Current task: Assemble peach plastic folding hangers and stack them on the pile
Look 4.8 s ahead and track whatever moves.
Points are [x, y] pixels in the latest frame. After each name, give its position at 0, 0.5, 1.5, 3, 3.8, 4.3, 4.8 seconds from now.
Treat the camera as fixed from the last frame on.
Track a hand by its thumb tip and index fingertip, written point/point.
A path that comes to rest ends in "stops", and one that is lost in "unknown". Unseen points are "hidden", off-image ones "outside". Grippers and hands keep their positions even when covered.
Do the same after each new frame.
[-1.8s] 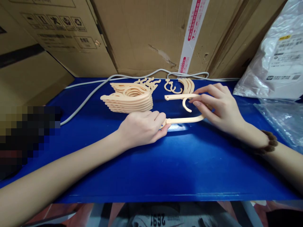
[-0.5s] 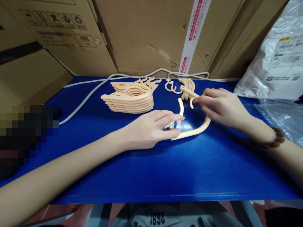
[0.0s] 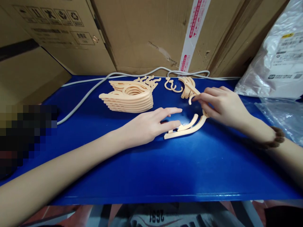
peach plastic folding hanger: [192, 120] [190, 120] [184, 127] [177, 131] [168, 128] [166, 126] [166, 127]
left hand: [169, 125]/[178, 125] [174, 136]/[176, 124] [165, 120]/[165, 119] [172, 125]/[170, 120] [165, 124]/[170, 123] [166, 120]/[166, 119] [168, 121]/[165, 118]
right hand: [201, 102]/[194, 101] [198, 103]/[196, 103] [188, 125]/[190, 123] [184, 130]/[187, 129] [181, 129]/[184, 124] [182, 129]/[177, 127] [180, 146]/[172, 146]

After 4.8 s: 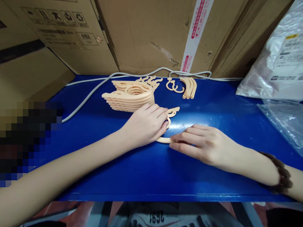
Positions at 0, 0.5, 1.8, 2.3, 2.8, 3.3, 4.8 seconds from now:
peach plastic folding hanger: [167, 127] [169, 125] [169, 124] [169, 125] [168, 124] [170, 125] [171, 122]
small peach hanger connector piece: [156, 82] [156, 82] [150, 80] [155, 83] [201, 97] [192, 119] [197, 120]
left hand: [169, 121]/[166, 118] [170, 120]/[168, 115] [170, 120]/[168, 114] [171, 120]/[168, 114] [170, 120]/[168, 118] [175, 138]/[173, 131] [176, 130]/[174, 129]
right hand: [181, 146]/[173, 146] [183, 110]/[179, 106] [148, 82]/[154, 80] [151, 76]/[157, 78] [199, 87]/[195, 94] [192, 122]/[186, 123] [190, 126]/[192, 128]

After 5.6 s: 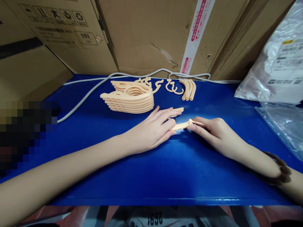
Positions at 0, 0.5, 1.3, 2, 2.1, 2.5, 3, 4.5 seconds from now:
peach plastic folding hanger: [173, 122] [174, 122] [175, 124] [175, 126] [175, 126] [177, 130] [176, 133] [172, 130]
small peach hanger connector piece: [197, 123] [196, 124] [196, 128] [197, 132] [198, 133] [199, 140] [205, 146] [202, 133]
left hand: [174, 131]/[174, 130] [175, 132]/[174, 130] [174, 132]/[175, 130] [174, 134]/[175, 135] [174, 135]/[175, 135] [174, 139]/[174, 141] [176, 144]/[179, 135] [171, 124]/[177, 103]
right hand: [188, 127]/[191, 133] [191, 128]/[192, 131] [192, 130]/[192, 123] [191, 133]/[188, 127] [191, 133]/[188, 129] [188, 142]/[189, 140] [192, 149]/[186, 138] [189, 148]/[186, 123]

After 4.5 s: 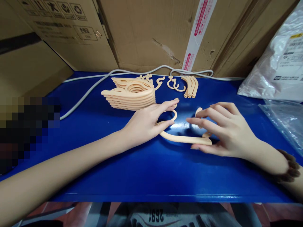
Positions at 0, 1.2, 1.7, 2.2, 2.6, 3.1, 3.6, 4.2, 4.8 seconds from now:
peach plastic folding hanger: [174, 127] [172, 128] [171, 130] [172, 127] [172, 127] [172, 125] [172, 125] [173, 125] [185, 126]
small peach hanger connector piece: [205, 131] [184, 132] [184, 140] [189, 135] [189, 134] [185, 127] [184, 122] [185, 120] [173, 120]
left hand: [173, 122]/[179, 101] [168, 117]/[174, 104] [170, 118]/[174, 107] [168, 116]/[176, 108] [167, 117]/[176, 111] [167, 117]/[176, 114] [166, 116]/[177, 115] [166, 118]/[178, 116] [175, 129]/[180, 112]
right hand: [192, 146]/[188, 121] [187, 149]/[192, 132] [186, 155]/[183, 138] [188, 145]/[183, 134] [189, 143]/[182, 133] [189, 134]/[182, 126] [192, 129]/[184, 126] [192, 127]/[185, 120] [189, 150]/[182, 111]

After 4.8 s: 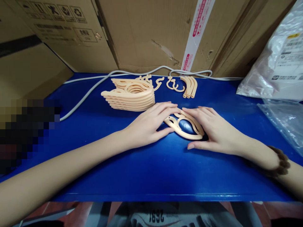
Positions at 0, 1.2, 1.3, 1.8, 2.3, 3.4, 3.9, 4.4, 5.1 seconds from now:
peach plastic folding hanger: [185, 125] [183, 119] [183, 119] [185, 118] [134, 69] [129, 86] stops
left hand: [174, 129]/[180, 112] [176, 134]/[181, 103] [176, 133]/[182, 103] [175, 128]/[183, 102] [119, 90]/[123, 44] [123, 94]/[124, 69] [122, 94]/[123, 66] [122, 92]/[124, 67] [147, 98]/[151, 66]
right hand: [188, 150]/[181, 111] [198, 116]/[199, 123] [198, 117]/[200, 124] [211, 103]/[205, 123] [191, 131]/[184, 121] [189, 132]/[182, 120] stops

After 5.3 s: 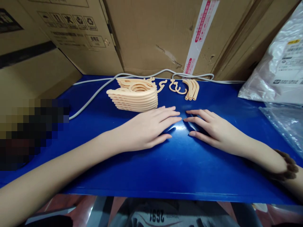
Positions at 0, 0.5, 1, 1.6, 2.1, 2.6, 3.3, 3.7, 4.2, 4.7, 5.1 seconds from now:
peach plastic hanger hook: [180, 90] [180, 90] [180, 90] [170, 96] [178, 116] [183, 124] [181, 123] stops
bunch of peach hanger connector pieces: [156, 83] [156, 83] [156, 83] [156, 83] [156, 83] [158, 87] [160, 89] [164, 89] [170, 90] stops
left hand: [172, 135]/[181, 120] [172, 136]/[179, 122] [173, 135]/[178, 122] [172, 135]/[178, 122] [172, 134]/[176, 118] [173, 135]/[180, 123] [173, 134]/[179, 122] [172, 134]/[179, 122] [172, 134]/[179, 122] [172, 134]/[180, 124] [172, 134]/[178, 127]
right hand: [191, 134]/[184, 121] [191, 134]/[183, 121] [187, 111]/[183, 104] [172, 107]/[173, 104] [189, 128]/[177, 120] [156, 84]/[146, 85] [155, 80]/[146, 82] unknown

